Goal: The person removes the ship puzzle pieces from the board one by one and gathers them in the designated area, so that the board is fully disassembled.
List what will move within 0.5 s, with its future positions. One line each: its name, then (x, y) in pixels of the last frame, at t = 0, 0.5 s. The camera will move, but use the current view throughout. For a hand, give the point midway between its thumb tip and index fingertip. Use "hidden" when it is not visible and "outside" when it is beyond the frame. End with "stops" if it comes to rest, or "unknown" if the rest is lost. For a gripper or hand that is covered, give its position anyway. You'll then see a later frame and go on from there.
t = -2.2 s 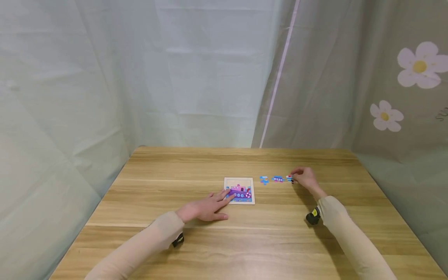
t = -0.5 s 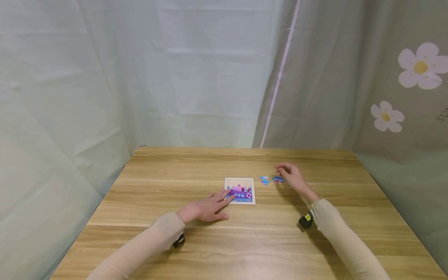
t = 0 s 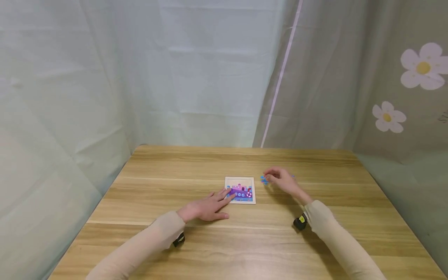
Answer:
right hand: (258, 176) (247, 185)

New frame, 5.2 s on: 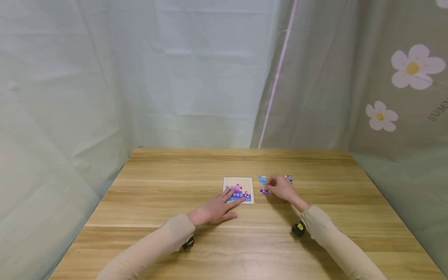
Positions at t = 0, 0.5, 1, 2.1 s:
right hand: (259, 188) (250, 183) (241, 186) (235, 187)

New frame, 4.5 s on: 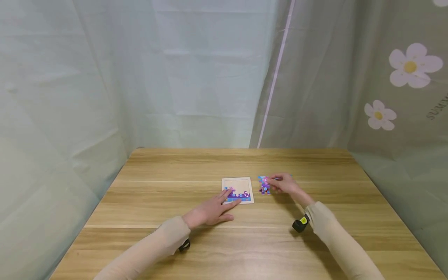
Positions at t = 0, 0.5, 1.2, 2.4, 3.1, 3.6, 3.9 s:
pink ship-cabin puzzle piece: (265, 184) (273, 185) (277, 189) stops
right hand: (259, 181) (267, 183) (271, 186) (267, 181) (248, 183) (237, 188) (237, 189)

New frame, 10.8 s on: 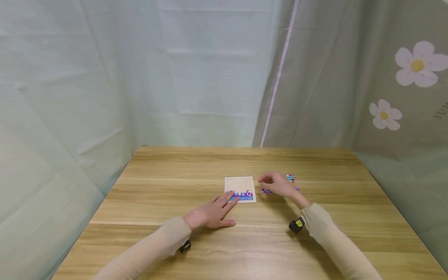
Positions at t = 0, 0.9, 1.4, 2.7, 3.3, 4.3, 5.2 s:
lifebuoy puzzle piece: (249, 195) (249, 195) (249, 194) (268, 198) (271, 203) stops
right hand: (252, 185) (240, 197) (240, 196) (262, 196) (265, 203) (264, 199) (250, 196)

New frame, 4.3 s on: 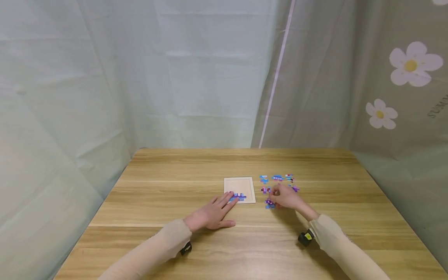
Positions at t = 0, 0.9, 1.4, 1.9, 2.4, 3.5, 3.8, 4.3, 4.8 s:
hull and blue water puzzle piece: (240, 198) (240, 198) (240, 198) (240, 198) (239, 198) (249, 191) (255, 191) (266, 191) (279, 197)
right hand: (263, 199) (249, 196) (239, 197) (235, 199) (235, 199) (245, 189) (252, 189) (263, 188) (276, 194)

